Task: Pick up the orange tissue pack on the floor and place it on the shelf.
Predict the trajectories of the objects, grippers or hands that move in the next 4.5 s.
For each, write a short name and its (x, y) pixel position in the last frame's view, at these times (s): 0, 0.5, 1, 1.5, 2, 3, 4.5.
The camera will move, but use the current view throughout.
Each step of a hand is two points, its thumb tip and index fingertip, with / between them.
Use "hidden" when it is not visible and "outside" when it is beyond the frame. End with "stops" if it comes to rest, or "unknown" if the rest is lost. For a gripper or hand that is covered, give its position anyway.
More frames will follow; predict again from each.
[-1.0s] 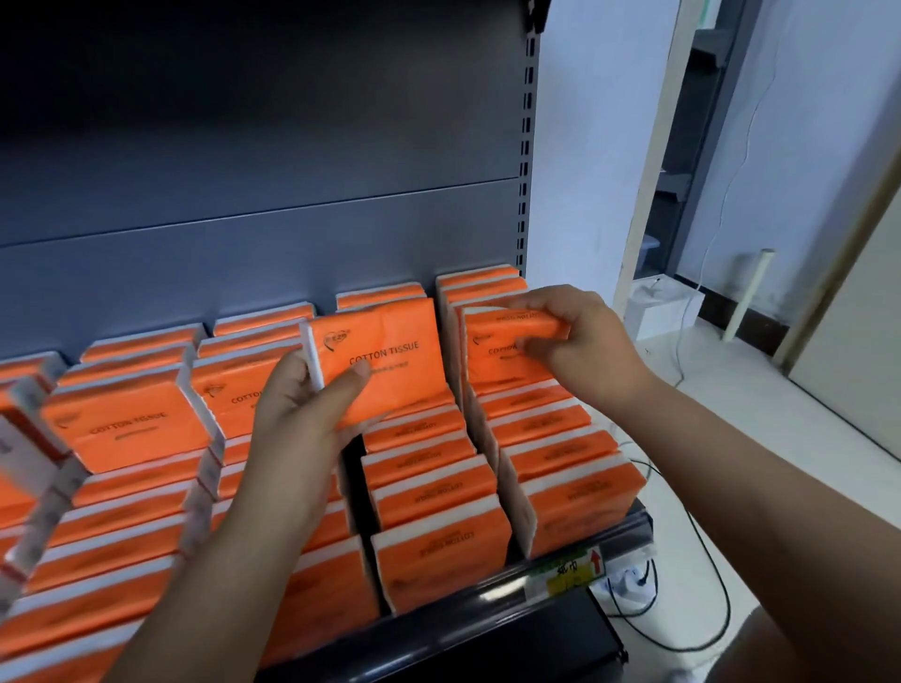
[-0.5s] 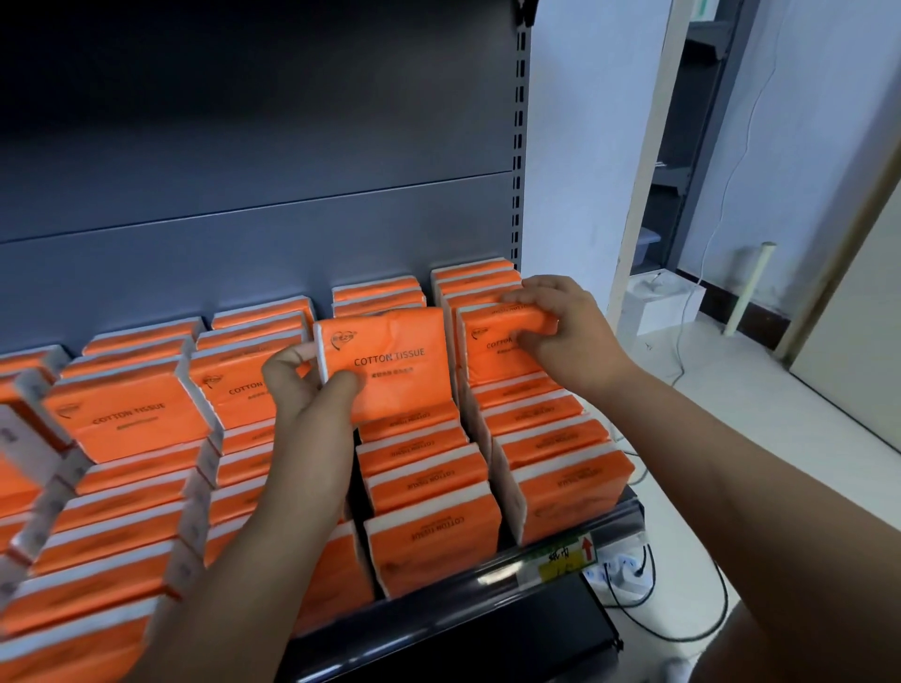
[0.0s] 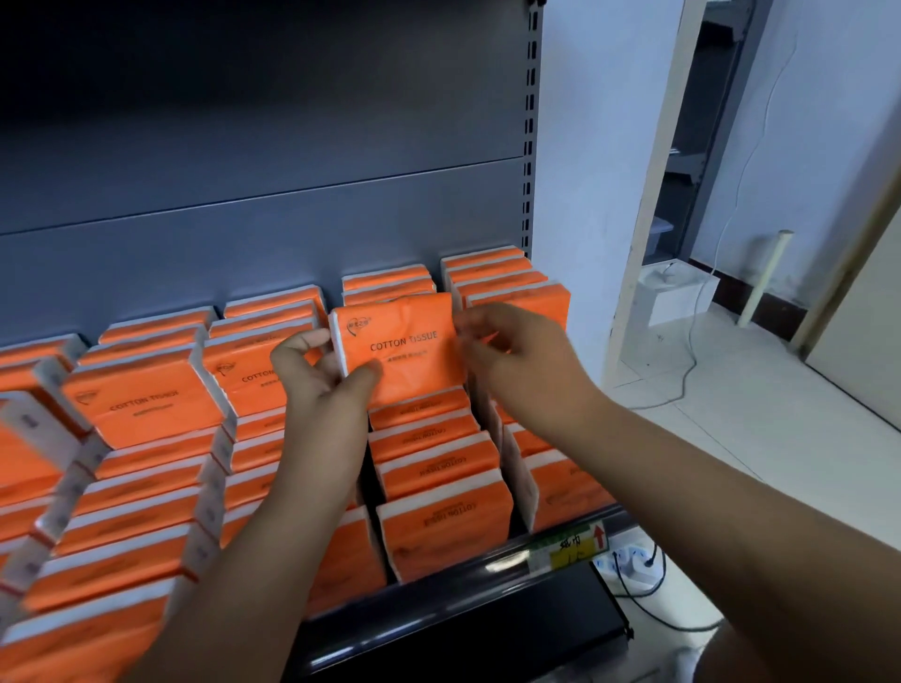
left hand: (371, 366)/(335, 336) (372, 374)/(369, 322) (365, 377)/(374, 335) (380, 380)/(381, 336) (396, 379)/(381, 324) outside outside
right hand: (468, 343)/(456, 331) (427, 358)/(441, 307) (408, 383)/(410, 330) (408, 385)/(423, 338) (411, 382)/(437, 327) outside outside

